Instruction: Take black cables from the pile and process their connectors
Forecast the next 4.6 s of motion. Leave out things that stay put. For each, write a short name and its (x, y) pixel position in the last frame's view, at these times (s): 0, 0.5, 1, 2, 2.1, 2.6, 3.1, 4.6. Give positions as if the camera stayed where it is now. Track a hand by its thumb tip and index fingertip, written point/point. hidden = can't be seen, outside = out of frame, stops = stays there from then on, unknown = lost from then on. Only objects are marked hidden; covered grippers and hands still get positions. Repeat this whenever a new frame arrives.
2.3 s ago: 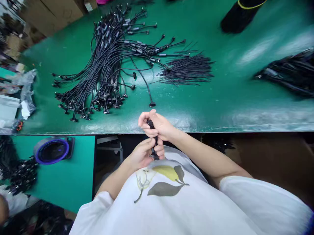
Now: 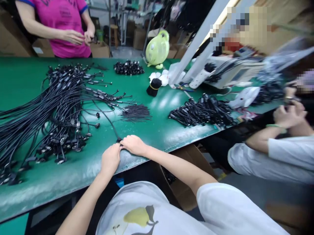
black cable with connectors: (121, 146) (121, 144) (121, 142) (121, 141) (121, 142) (122, 142) (122, 142) (116, 138)
left hand: (120, 146)/(121, 148) (120, 146)/(121, 148) (121, 144)/(119, 144) (124, 144)/(121, 145) (124, 143)/(121, 145) (124, 143)/(120, 145) (124, 143)/(121, 145) (113, 141)/(116, 146)
right hand: (120, 148)/(122, 143) (118, 147)/(122, 144) (120, 147)/(120, 140) (122, 144)/(121, 139) (123, 143)/(121, 140) (124, 143)/(121, 141) (124, 142)/(122, 140) (144, 109)/(144, 110)

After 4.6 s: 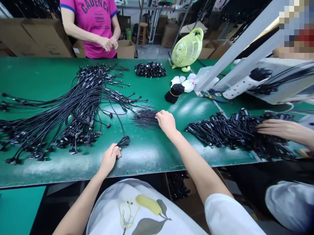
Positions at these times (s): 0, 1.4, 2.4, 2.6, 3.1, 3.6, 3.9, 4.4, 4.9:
black cable with connectors: (122, 144) (130, 157) (126, 159) (123, 163) (119, 150) (121, 153) (125, 152) (123, 156) (121, 168)
black twist tie: (156, 117) hidden hidden hidden (118, 152) (121, 156) (125, 155) (123, 159) (127, 161)
left hand: (118, 146)/(120, 151) (131, 158)/(136, 160) (125, 165)/(131, 158) (125, 165)/(131, 160) (122, 152)/(127, 149) (113, 155)/(128, 160) (123, 161)/(127, 176) (125, 159)/(129, 154) (124, 154)/(125, 159)
right hand: (156, 117)/(156, 118) (133, 169)/(126, 164) (126, 169)/(121, 166) (127, 166)/(126, 165) (120, 155)/(123, 158) (123, 154)/(125, 159) (127, 152)/(128, 157) (125, 158)/(125, 163) (131, 156)/(123, 151)

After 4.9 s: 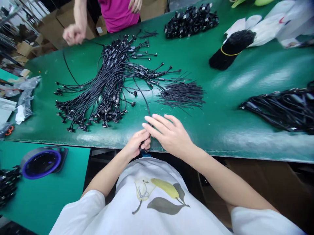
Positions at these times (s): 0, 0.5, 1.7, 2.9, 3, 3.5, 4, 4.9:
black cable with connectors: (145, 142) (155, 139) outside hidden hidden hidden hidden hidden
black cable with connectors: (140, 90) (140, 90) (140, 90) (99, 30) outside (139, 102) (144, 105) (130, 100)
left hand: (149, 129)/(150, 135) (154, 129)/(157, 138) (152, 132)/(151, 121) (75, 66)/(79, 61) (40, 54)/(48, 54) (91, 106)/(100, 109) (89, 116)/(98, 114) (99, 120)/(101, 109)
right hand: (156, 132)/(147, 126) (165, 137)/(156, 129) outside unknown

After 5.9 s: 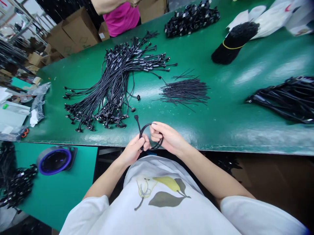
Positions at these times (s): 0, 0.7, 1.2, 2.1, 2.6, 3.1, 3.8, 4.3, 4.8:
black cable with connectors: (149, 126) (154, 145) (159, 136) (153, 133) (160, 127) (157, 138) (151, 146) (149, 136) (148, 125)
black twist tie: hidden hidden hidden (200, 100) (178, 120) hidden hidden (149, 137) (146, 127)
left hand: (146, 138)/(148, 143) (154, 144)/(159, 151) (156, 144)/(155, 152) (152, 136)/(153, 142) (159, 130)/(162, 126) (157, 138)/(161, 141) (154, 143)/(154, 149) (150, 141)/(152, 142) (138, 125)/(150, 124)
right hand: (150, 125)/(153, 132) (148, 120)/(148, 124) (159, 144)/(151, 140) (205, 97)/(204, 99) (183, 119)/(182, 121) (158, 143)/(157, 141) (154, 151)/(153, 147) (157, 135)/(155, 137) (145, 128)/(150, 133)

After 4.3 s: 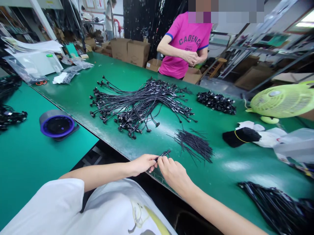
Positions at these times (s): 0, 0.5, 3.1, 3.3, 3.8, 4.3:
black cable with connectors: (158, 159) (165, 150) hidden hidden hidden hidden
black cable with connectors: hidden hidden hidden hidden (142, 103) (163, 72)
black twist tie: (158, 161) (162, 150) hidden hidden hidden hidden
left hand: (157, 164)/(159, 166) (158, 145)/(166, 150) (141, 111)/(138, 111) (125, 108)/(125, 108) (134, 110)/(133, 110) (144, 98)/(145, 100)
right hand: (166, 163)/(162, 164) (162, 151)/(160, 157) (222, 161)/(212, 156) (175, 146)/(171, 147) (151, 105)/(146, 100) (173, 61)/(173, 63)

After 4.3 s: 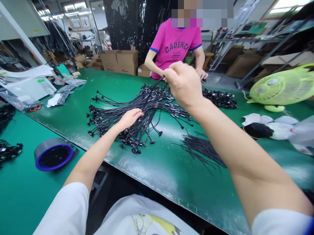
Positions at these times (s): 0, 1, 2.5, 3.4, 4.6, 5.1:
black cable with connectors: (156, 85) (185, 151) (174, 161) (173, 164) (193, 180) (182, 200)
left hand: (141, 112)/(142, 114) (145, 128)/(142, 134) (176, 169)/(177, 174) (178, 176)/(174, 179) (191, 183)/(185, 190) (186, 208)/(177, 209)

